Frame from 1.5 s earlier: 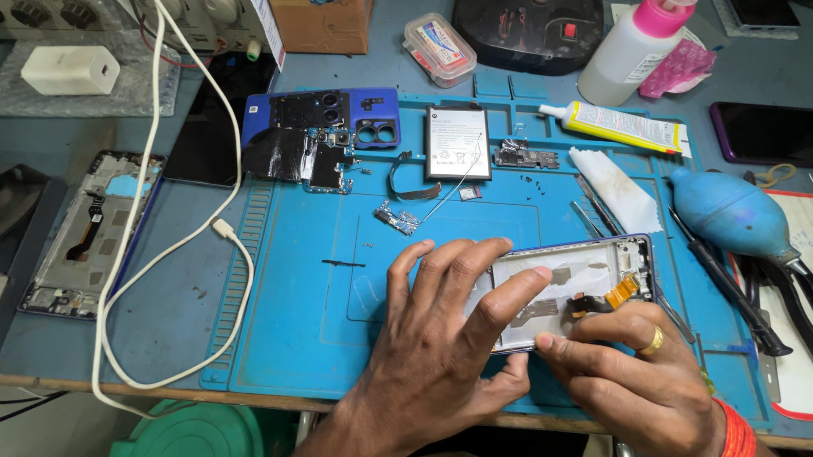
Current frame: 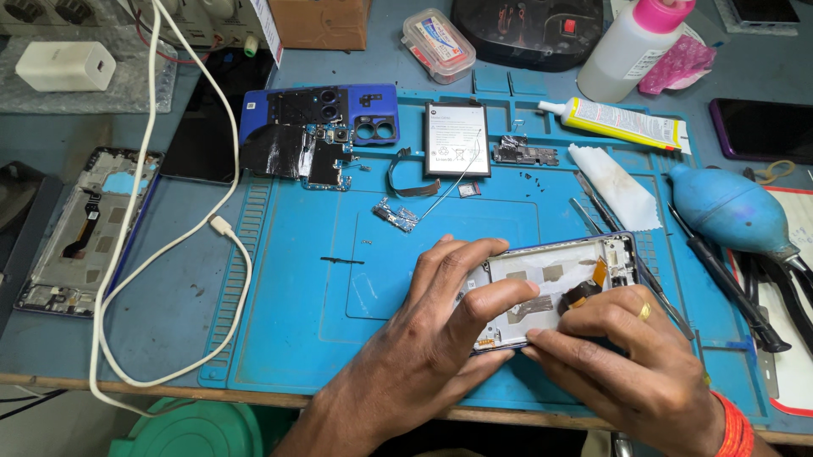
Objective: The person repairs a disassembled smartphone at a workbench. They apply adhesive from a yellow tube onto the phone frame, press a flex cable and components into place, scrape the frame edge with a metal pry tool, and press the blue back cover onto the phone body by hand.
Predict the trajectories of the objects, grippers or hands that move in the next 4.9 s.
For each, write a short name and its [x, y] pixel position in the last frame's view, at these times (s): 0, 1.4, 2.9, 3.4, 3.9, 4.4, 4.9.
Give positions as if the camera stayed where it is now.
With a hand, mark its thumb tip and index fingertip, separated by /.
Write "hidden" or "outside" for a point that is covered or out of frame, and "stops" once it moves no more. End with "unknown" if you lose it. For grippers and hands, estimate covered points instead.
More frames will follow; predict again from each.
blue phone frame with display and orange flex cable: [544, 293] [529, 212] [551, 210] [566, 218] [577, 220] [551, 232] [509, 277]
left hand: [506, 364]/[527, 281] [510, 305]/[478, 238] [517, 309]/[508, 259] [535, 321]/[470, 222] [539, 331]/[503, 251] [540, 324]/[462, 208] [492, 312]/[477, 279]
right hand: [540, 357]/[538, 330] [537, 300]/[528, 288] [553, 292]/[543, 286] [567, 302]/[552, 287] [577, 311]/[562, 295] [561, 302]/[567, 283] [566, 280]/[597, 250]

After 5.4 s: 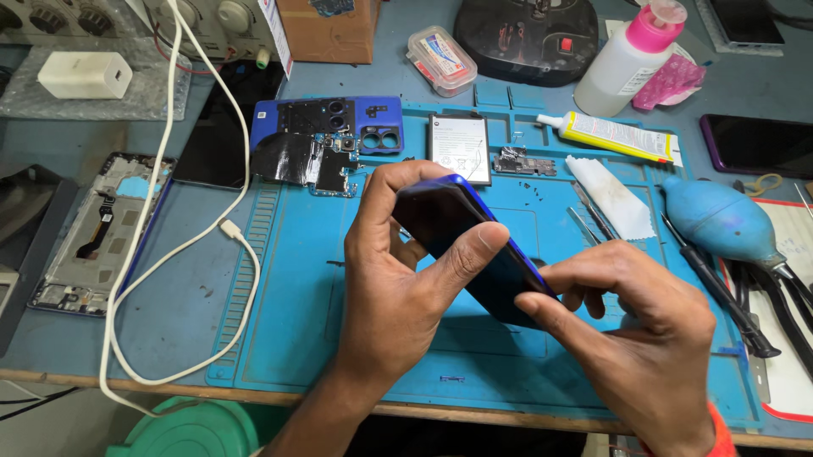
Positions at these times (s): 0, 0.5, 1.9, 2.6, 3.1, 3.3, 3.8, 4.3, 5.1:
left hand: [498, 235]/[455, 181] [531, 245]/[476, 190] [535, 250]/[479, 197] [526, 238]/[469, 189] [510, 229]/[461, 182] [508, 227]/[459, 181] [493, 220]/[450, 178] [489, 223]/[446, 182] [476, 236]/[435, 195]
right hand: [532, 298]/[548, 273] [558, 273]/[567, 263] [560, 278]/[567, 258] [561, 282]/[569, 263] [557, 275]/[564, 262] [573, 311]/[582, 297] [419, 437]/[421, 418] [430, 433]/[428, 416] [610, 295]/[599, 288]

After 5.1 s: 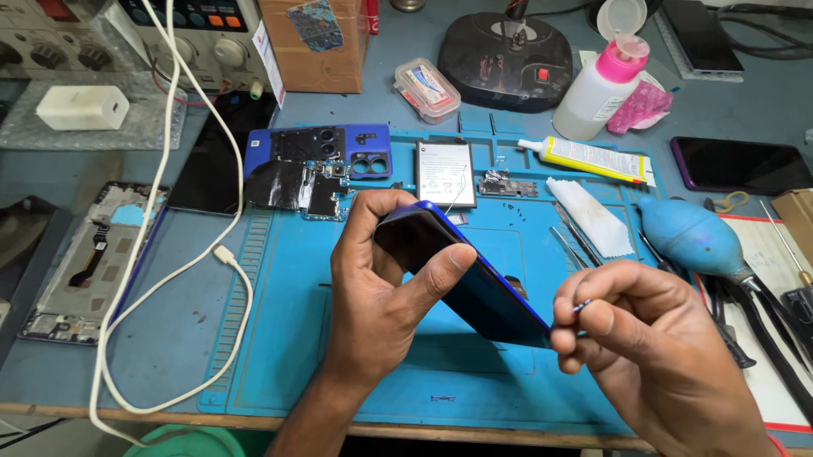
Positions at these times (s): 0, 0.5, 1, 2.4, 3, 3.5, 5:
blue phone frame with display and orange flex cable: [467, 279] [469, 279] [471, 289] [473, 286] [478, 293] [477, 294] [484, 286]
tiny blue side button: [582, 306] [594, 305] [570, 300] [511, 312] [508, 308] [507, 308] hidden
left hand: [464, 255]/[424, 217] [465, 257]/[423, 219] [470, 271]/[424, 228] [489, 308]/[441, 248] [489, 309]/[442, 249] [489, 312]/[444, 250] [499, 309]/[451, 251]
right hand: [596, 310]/[585, 303] [608, 309]/[593, 309] [574, 312]/[575, 299] [523, 335]/[518, 315] [527, 320]/[523, 312] [525, 320]/[519, 310] [524, 326]/[539, 310]

